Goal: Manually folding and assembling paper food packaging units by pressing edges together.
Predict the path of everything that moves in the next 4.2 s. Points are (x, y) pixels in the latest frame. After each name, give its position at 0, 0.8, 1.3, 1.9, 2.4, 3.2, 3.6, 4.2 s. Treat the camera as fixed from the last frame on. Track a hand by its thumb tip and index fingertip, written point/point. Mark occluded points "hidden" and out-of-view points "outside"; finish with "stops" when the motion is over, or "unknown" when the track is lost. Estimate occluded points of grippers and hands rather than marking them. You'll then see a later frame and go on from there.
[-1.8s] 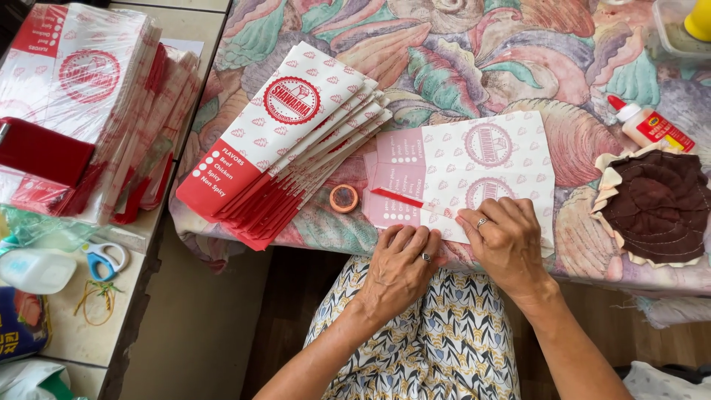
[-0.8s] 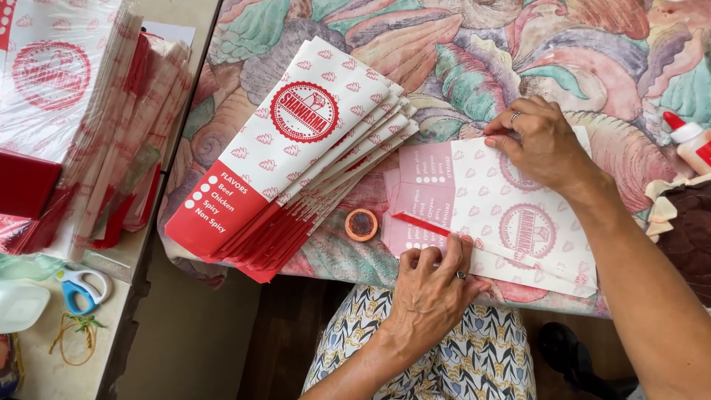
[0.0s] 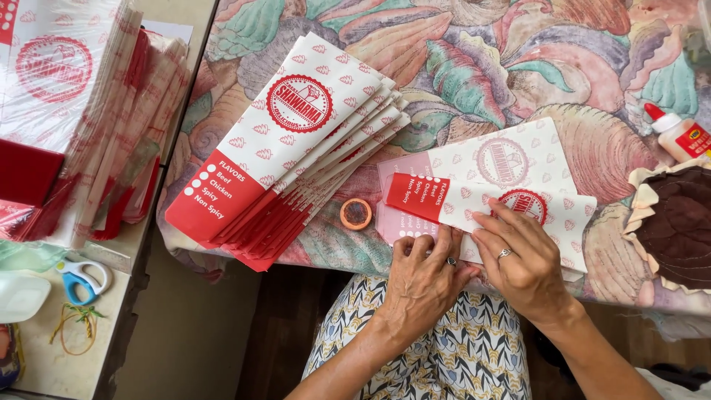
red and white shawarma paper wrapper: (489, 217) (491, 221) (497, 225) (499, 225) (496, 225) (502, 219) (492, 219) (507, 220)
small orange cap: (355, 213) (355, 213) (355, 213) (355, 213) (355, 213) (355, 213) (441, 194) (397, 185)
left hand: (479, 267)/(453, 245) (406, 222)/(412, 233) (413, 221)/(417, 225) (430, 231)/(431, 230) (431, 238)/(462, 225) (479, 294)/(475, 223) (481, 299)/(476, 242) (483, 295)/(485, 237)
right hand: (474, 235)/(474, 230) (502, 247)/(495, 245) (552, 261)/(549, 258) (559, 263)/(559, 256) (568, 266)/(550, 258) (425, 243)/(427, 223) (432, 207)/(427, 191) (396, 194)/(389, 175)

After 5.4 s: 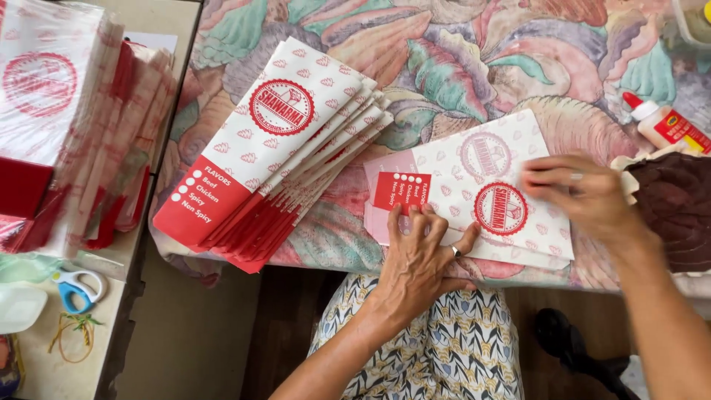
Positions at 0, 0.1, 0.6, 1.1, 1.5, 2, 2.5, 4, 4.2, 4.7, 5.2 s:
red and white shawarma paper wrapper: (478, 211) (472, 214) (478, 215) (480, 213) (480, 213) (436, 117) (262, 124) (255, 141) stops
small orange cap: (531, 179) (457, 179) (543, 180) (525, 238) (595, 256) (590, 252) (592, 251) hidden hidden (615, 244) (615, 244)
stack of flat printed wrapper sheets: (467, 159) (467, 159) (467, 159) (467, 159) (467, 159) (467, 159) (467, 159) (465, 191) (462, 190) stops
left hand: (471, 289)/(478, 224) (474, 287)/(479, 224) (473, 291)/(478, 223) (475, 264)/(477, 222) (440, 220)/(485, 218) (347, 140)/(383, 97) (272, 205)/(236, 148) (382, 246)/(383, 182) (394, 241)/(381, 184) (375, 215)/(358, 187) (388, 208)/(364, 183)
right hand: (527, 194)/(525, 181) (455, 190)/(451, 179) (534, 191)/(536, 175) (525, 251)/(520, 240) (585, 256)/(596, 248) (579, 257)/(595, 245) (582, 252)/(594, 241) (541, 239)/(570, 217) (529, 233)/(563, 221) (531, 228)/(562, 218) (532, 228)/(560, 211)

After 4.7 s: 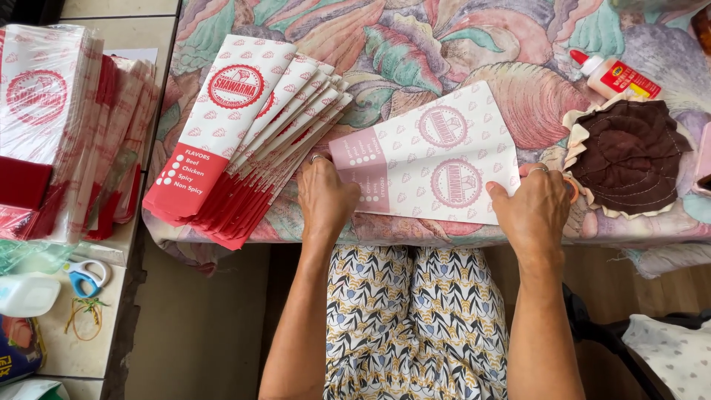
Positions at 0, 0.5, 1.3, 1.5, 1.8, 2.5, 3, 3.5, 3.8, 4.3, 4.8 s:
stack of flat printed wrapper sheets: (428, 159) (425, 159) (470, 159) (481, 161) (489, 181) (487, 180) (487, 176) (478, 172) (442, 180) (442, 177) (434, 178)
left hand: (348, 191)/(332, 167) (352, 178)/(330, 158) (352, 201)/(351, 196) (362, 194)/(362, 187) (371, 198)/(359, 190) (365, 197)/(354, 192) (354, 194)/(355, 193) (353, 191)/(349, 183) (349, 193)/(329, 162) (407, 237)/(402, 227) (408, 232)/(400, 225)
right hand: (494, 187)/(523, 174) (492, 185)/(517, 167) (503, 199)/(529, 174) (511, 194)/(536, 178) (510, 201)/(537, 181) (511, 207)/(532, 188) (521, 210)/(539, 217) (528, 202)/(550, 186) (507, 205)/(520, 187) (509, 199)/(520, 181) (506, 201)/(544, 159)

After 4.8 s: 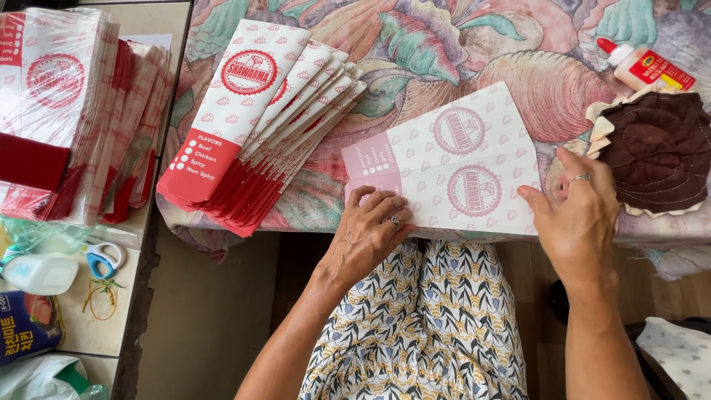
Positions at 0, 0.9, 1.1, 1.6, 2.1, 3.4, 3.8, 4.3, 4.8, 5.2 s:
left hand: (418, 222)/(410, 214) (417, 218)/(411, 210) (416, 219)/(411, 210) (414, 219)/(412, 209) (418, 222)/(409, 214) (409, 217)/(407, 212) (411, 217)/(407, 213) (408, 214)/(409, 209) (367, 215)/(367, 208) (369, 214)/(366, 211)
right hand: (521, 193)/(563, 150) (474, 225)/(475, 213) (476, 225)/(474, 214) (476, 220)/(476, 213) (473, 215)/(475, 212) (453, 221)/(456, 214) (453, 212)/(455, 212) (413, 218)/(415, 216) stops

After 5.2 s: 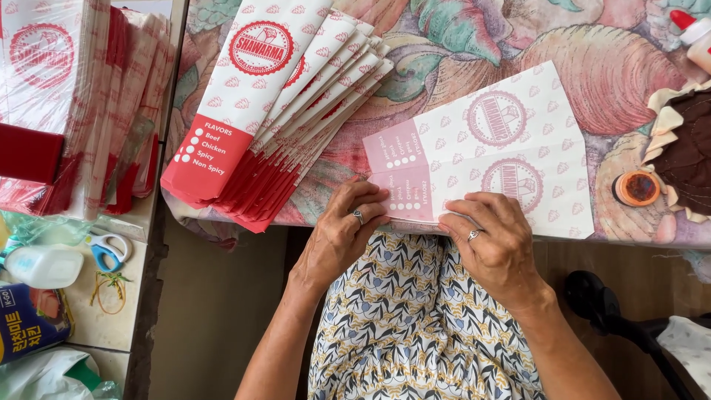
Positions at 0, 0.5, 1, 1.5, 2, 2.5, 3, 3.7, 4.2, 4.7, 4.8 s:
left hand: (390, 216)/(387, 212) (389, 205)/(383, 207) (390, 205)/(381, 209) (389, 207)/(413, 213) (410, 250)/(428, 216) (446, 269)/(451, 218) (435, 282)/(470, 217) (447, 278)/(491, 218) (445, 272)/(490, 217) stops
right hand: (442, 223)/(443, 222) (443, 209)/(448, 210) (446, 208)/(452, 209) (451, 211)/(453, 210) (479, 220)/(482, 218) (494, 218)/(497, 217) (510, 224)/(516, 224) (525, 225)/(533, 221) (553, 227)/(570, 229) (580, 227)/(588, 224) (588, 227)/(592, 222)

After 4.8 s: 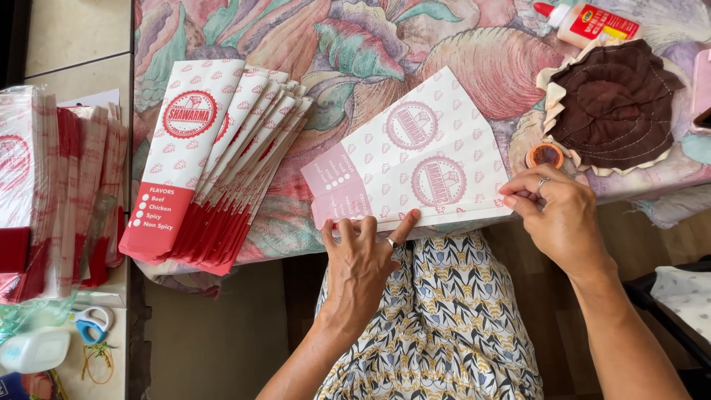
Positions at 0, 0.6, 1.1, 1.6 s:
small orange cap: (544, 157) (522, 169) (520, 198) (522, 199)
left hand: (397, 265)/(415, 208) (394, 262)/(415, 209) (389, 258)/(413, 206) (381, 250)/(412, 206)
right hand: (505, 197)/(504, 193) (504, 173)/(512, 158) (503, 205)/(506, 188) (502, 204)/(504, 190)

